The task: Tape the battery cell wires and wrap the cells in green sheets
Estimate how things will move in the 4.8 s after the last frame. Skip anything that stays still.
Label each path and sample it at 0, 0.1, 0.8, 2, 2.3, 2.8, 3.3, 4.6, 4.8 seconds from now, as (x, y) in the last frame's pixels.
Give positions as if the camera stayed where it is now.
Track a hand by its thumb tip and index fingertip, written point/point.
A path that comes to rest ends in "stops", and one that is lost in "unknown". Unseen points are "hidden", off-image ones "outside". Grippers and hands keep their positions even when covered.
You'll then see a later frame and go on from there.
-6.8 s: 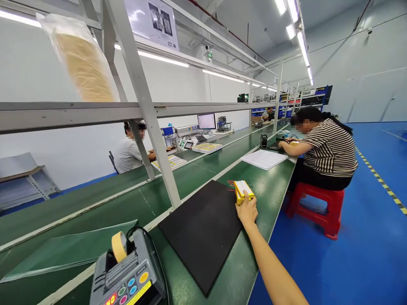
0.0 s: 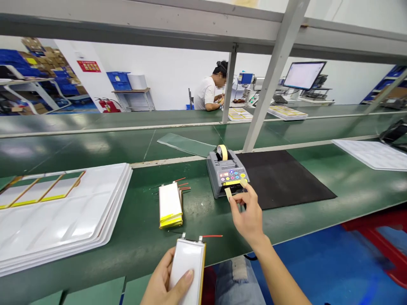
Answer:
silver battery cell with wires: (188, 273) (191, 278) (208, 299) (191, 291) (195, 279) (198, 282) (201, 280) (202, 283) (199, 287)
piece of beige tape: (229, 194) (218, 213) (218, 249) (202, 239) (204, 244) (206, 249) (204, 261) (203, 251) (200, 253)
piece of beige tape: (244, 183) (236, 191) (196, 218) (219, 249) (218, 253) hidden hidden (223, 252) (218, 255)
left hand: (196, 264)/(191, 248) (199, 266)/(194, 249) (211, 301)/(212, 265) (197, 282)/(196, 254) (197, 279)/(194, 252) (199, 282)/(197, 256) (203, 286)/(201, 254) (200, 277)/(195, 250) (200, 277)/(194, 252)
right hand: (234, 200)/(244, 183) (227, 214)/(232, 190) (216, 260)/(198, 221) (216, 262)/(219, 238) (217, 255)/(215, 252) (217, 258)/(217, 245) (205, 261)/(210, 266) (220, 236)/(223, 238) (224, 254)/(220, 257)

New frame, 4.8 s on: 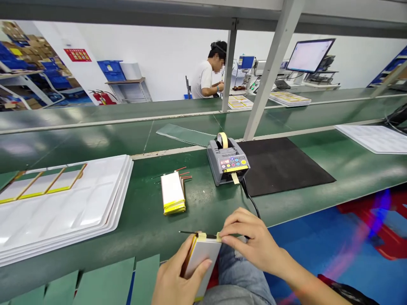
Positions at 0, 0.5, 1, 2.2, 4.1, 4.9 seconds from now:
silver battery cell with wires: (202, 264) (199, 267) (202, 268) outside (99, 295) (178, 266)
small green insulating sheet: (146, 280) (146, 280) (146, 280) outside (91, 262) (175, 249)
piece of beige tape: (202, 236) (204, 249) (208, 259) hidden hidden hidden
piece of beige tape: (219, 236) (220, 246) (216, 247) hidden hidden hidden
left hand: (202, 256)/(196, 234) (203, 269)/(197, 241) (199, 274)/(201, 255) outside/(147, 298) (130, 287)/(134, 262) (189, 247)/(195, 235)
right hand: (224, 235)/(221, 237) (220, 241)/(225, 244) (216, 256)/(221, 250) outside/(153, 292) (133, 275)/(135, 247) (195, 229)/(185, 225)

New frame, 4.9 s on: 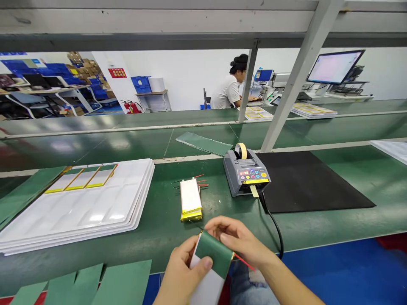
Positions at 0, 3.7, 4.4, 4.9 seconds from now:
silver battery cell with wires: (207, 273) (121, 175) stops
silver battery cell with wires: hidden (214, 270) (221, 287) (211, 275)
small green insulating sheet: (214, 252) (125, 167) stops
piece of beige tape: (254, 191) (234, 236) (231, 248) (219, 241)
piece of beige tape: hidden (230, 190) (209, 211) (229, 199)
left hand: (212, 256)/(215, 244) (225, 284)/(222, 249) (221, 304)/(225, 264) (208, 282)/(210, 248)
right hand: (219, 237)/(207, 232) (237, 233)/(232, 198) (228, 258)/(212, 218) (229, 251)/(226, 204)

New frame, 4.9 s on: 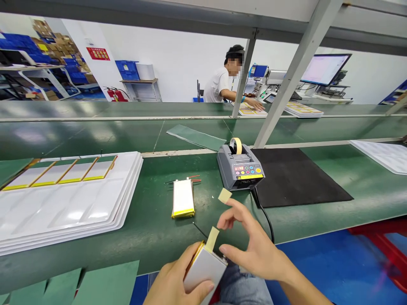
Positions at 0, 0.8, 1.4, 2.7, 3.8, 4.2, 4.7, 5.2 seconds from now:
silver battery cell with wires: (204, 274) (211, 278) (208, 274) (202, 304) (202, 284) (203, 287) (204, 294) outside
piece of beige tape: (212, 238) (215, 254) (211, 254) (212, 265) (206, 270) (203, 282) (208, 289) (170, 285)
piece of beige tape: (225, 196) (212, 209) (211, 210) (234, 277) (220, 265) (219, 268) (221, 272) (188, 285)
left hand: (201, 283)/(203, 246) (207, 295)/(211, 247) (209, 283)/(210, 253) outside/(213, 273) (203, 293)/(199, 261) (201, 296)/(196, 269) (198, 297)/(199, 276) outside/(169, 287)
right hand: (224, 250)/(222, 201) (218, 256)/(214, 216) (221, 253)/(213, 216) (232, 292)/(240, 270) (221, 266)/(221, 269) (223, 277)/(226, 272) (221, 282)/(225, 275) outside/(186, 296)

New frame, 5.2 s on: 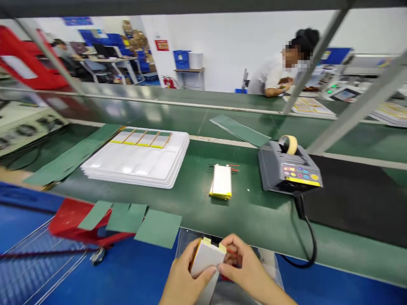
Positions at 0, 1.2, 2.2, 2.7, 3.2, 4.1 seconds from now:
silver battery cell with wires: (205, 269) (152, 273) (158, 280) (211, 264) (221, 258) (161, 154)
small green insulating sheet: (158, 228) (158, 231) (176, 246) (223, 258) (227, 235) (170, 143)
left hand: (213, 265)/(205, 242) (163, 255)/(165, 249) (165, 266)/(169, 258) (216, 271)/(205, 224) (228, 244)/(230, 233) (169, 142)/(167, 142)
right hand: (218, 272)/(221, 254) (167, 240)/(170, 245) (182, 242)/(185, 228) (220, 241)/(228, 243) (254, 235)/(219, 219) unknown

